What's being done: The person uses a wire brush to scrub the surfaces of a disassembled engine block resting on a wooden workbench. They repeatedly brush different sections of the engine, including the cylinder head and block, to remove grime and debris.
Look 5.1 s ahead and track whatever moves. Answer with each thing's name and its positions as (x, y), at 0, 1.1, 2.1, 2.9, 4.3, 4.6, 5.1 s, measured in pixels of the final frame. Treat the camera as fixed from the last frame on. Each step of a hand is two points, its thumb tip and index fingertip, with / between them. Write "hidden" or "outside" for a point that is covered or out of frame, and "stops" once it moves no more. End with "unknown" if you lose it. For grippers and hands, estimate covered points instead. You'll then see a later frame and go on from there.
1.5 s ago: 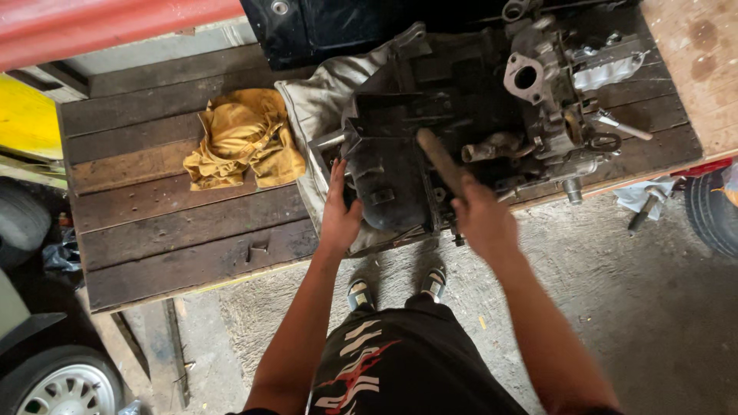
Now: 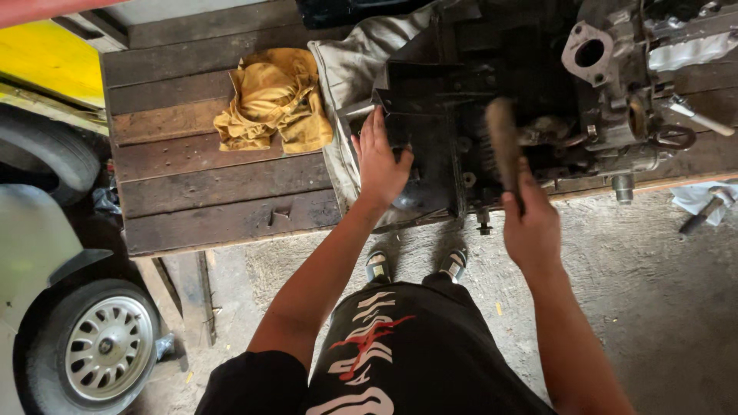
wooden-handled wire brush: (506, 156) (505, 138) (508, 149) (413, 22) (432, 42) outside outside
left hand: (409, 151)/(375, 107) (418, 151)/(379, 105) (418, 155)/(383, 109) (403, 134)/(376, 106) (382, 103)/(363, 88) stops
right hand: (504, 193)/(521, 157) (504, 179)/(520, 149) (523, 185)/(536, 148) (439, 12)/(413, 4) (466, 18)/(433, 29) outside outside

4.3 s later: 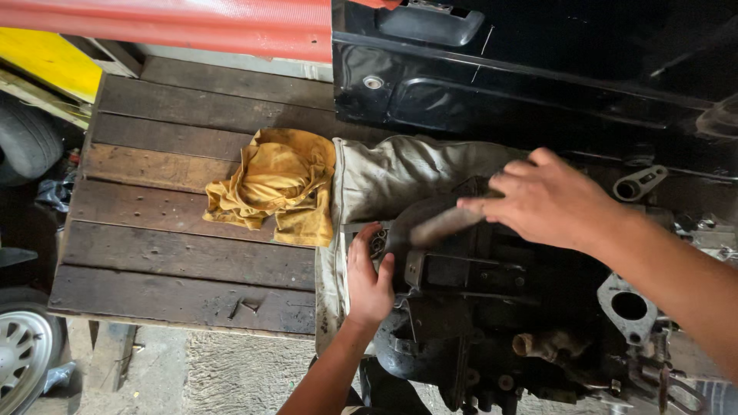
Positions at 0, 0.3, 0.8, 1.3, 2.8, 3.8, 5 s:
wooden-handled wire brush: (457, 219) (474, 183) (480, 181) (473, 196) (469, 225) (450, 228) (462, 222)
right hand: (496, 216)/(461, 205) (523, 170)/(474, 176) (508, 180)/(462, 181) (503, 188)/(459, 195) (489, 227)/(464, 213) (484, 227)/(451, 210) (494, 232)/(468, 209)

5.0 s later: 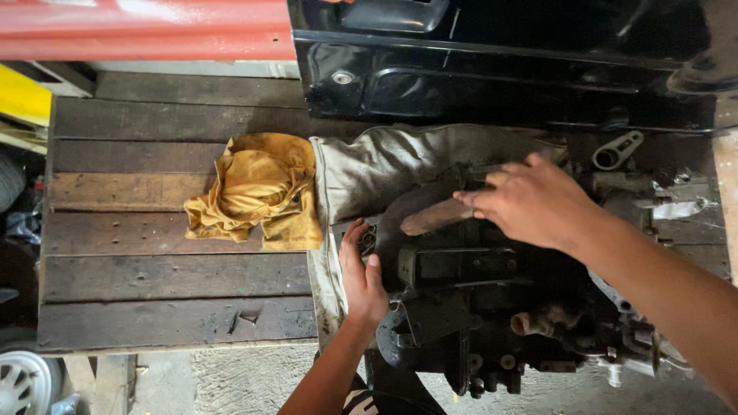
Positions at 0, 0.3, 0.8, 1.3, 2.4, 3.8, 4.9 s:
wooden-handled wire brush: (453, 211) (452, 181) (496, 180) (515, 191) (487, 311) (492, 334) (490, 337)
left hand: (373, 252)/(363, 225) (371, 252)/(361, 225) (371, 253)/(361, 225) (366, 252)/(358, 224) (388, 283)/(380, 243) (392, 297)/(374, 249) (394, 297)/(368, 247)
right hand: (486, 216)/(457, 197) (488, 194)/(465, 170) (529, 206)/(510, 170) (556, 210)/(547, 178) (517, 335)/(500, 305) (515, 355)/(509, 330) (509, 365)/(510, 337)

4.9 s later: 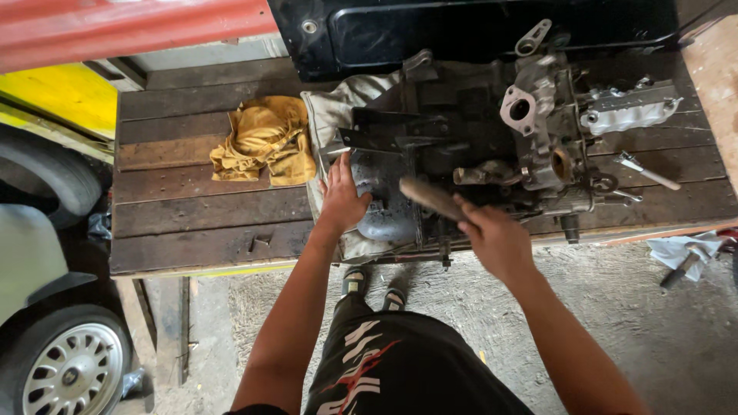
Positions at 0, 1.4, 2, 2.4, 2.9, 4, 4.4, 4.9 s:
wooden-handled wire brush: (441, 202) (420, 203) (396, 208) (394, 183) (403, 195) (400, 194) (395, 188) (396, 222)
left hand: (369, 196)/(341, 151) (343, 196)/(344, 160) (337, 195)/(345, 158) stops
right hand: (460, 225)/(456, 198) (429, 241)/(440, 205) (392, 250)/(407, 214) (393, 223)/(405, 188) (398, 238)/(416, 205) (400, 229)/(410, 194) (390, 225)/(402, 192) (384, 259)/(405, 228)

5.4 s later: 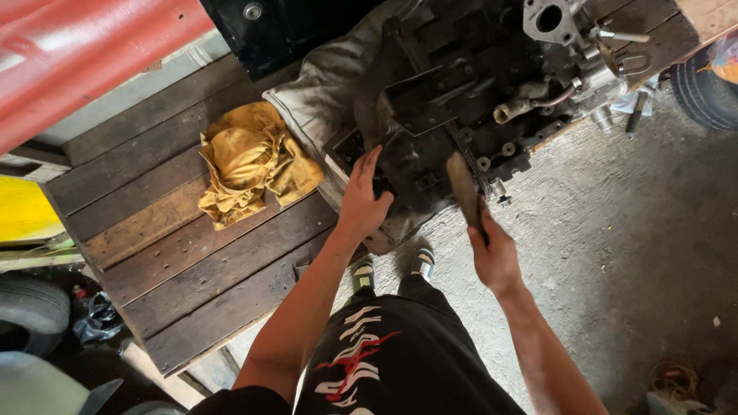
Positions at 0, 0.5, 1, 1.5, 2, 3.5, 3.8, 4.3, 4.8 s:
wooden-handled wire brush: (467, 196) (470, 200) (461, 180) (443, 167) (426, 177) (504, 173) (490, 131) (499, 132) (496, 129)
left hand: (387, 193)/(379, 145) (386, 194)/(381, 148) (381, 190)/(381, 148) (366, 183)/(370, 149) (364, 186)/(367, 147) (374, 192)/(378, 151) (375, 191)/(376, 148) (377, 187)/(375, 150) (379, 184)/(372, 153)
right hand: (470, 225)/(482, 196) (468, 234)/(483, 204) (468, 214)/(479, 180) (461, 199)/(460, 168) (453, 206)/(449, 179) (505, 208)/(519, 182) (498, 167)/(508, 131) (505, 174)/(510, 141) (503, 172)/(511, 134)

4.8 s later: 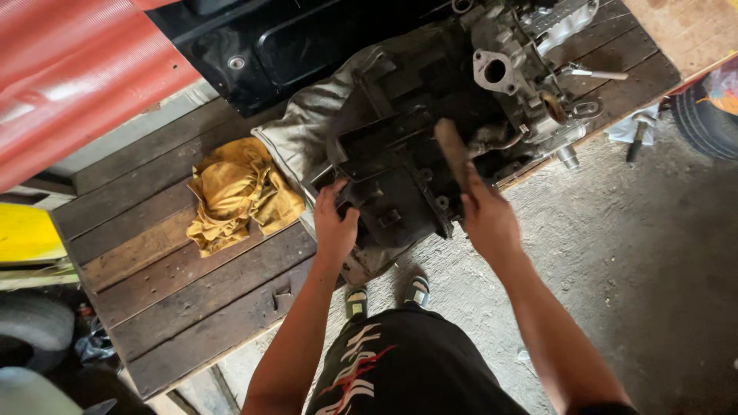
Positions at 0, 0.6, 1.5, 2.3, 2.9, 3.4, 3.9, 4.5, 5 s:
wooden-handled wire brush: (457, 159) (449, 171) (462, 167) (458, 173) (442, 166) (454, 161) (456, 158) (482, 101) (432, 51)
left hand: (351, 210)/(344, 182) (372, 201)/(345, 177) (378, 200)/(348, 175) (377, 198)/(346, 174) (379, 199)/(345, 176) (377, 199)/(344, 175) (375, 198)/(344, 176) (345, 191)/(331, 161) (328, 144)/(331, 131)
right hand: (465, 199)/(470, 164) (462, 206)/(461, 171) (477, 203)/(474, 167) (477, 205)/(472, 169) (468, 186)/(463, 159) (478, 188)/(477, 161) (477, 188)/(479, 160) (491, 137)/(504, 100) (438, 82)/(443, 47)

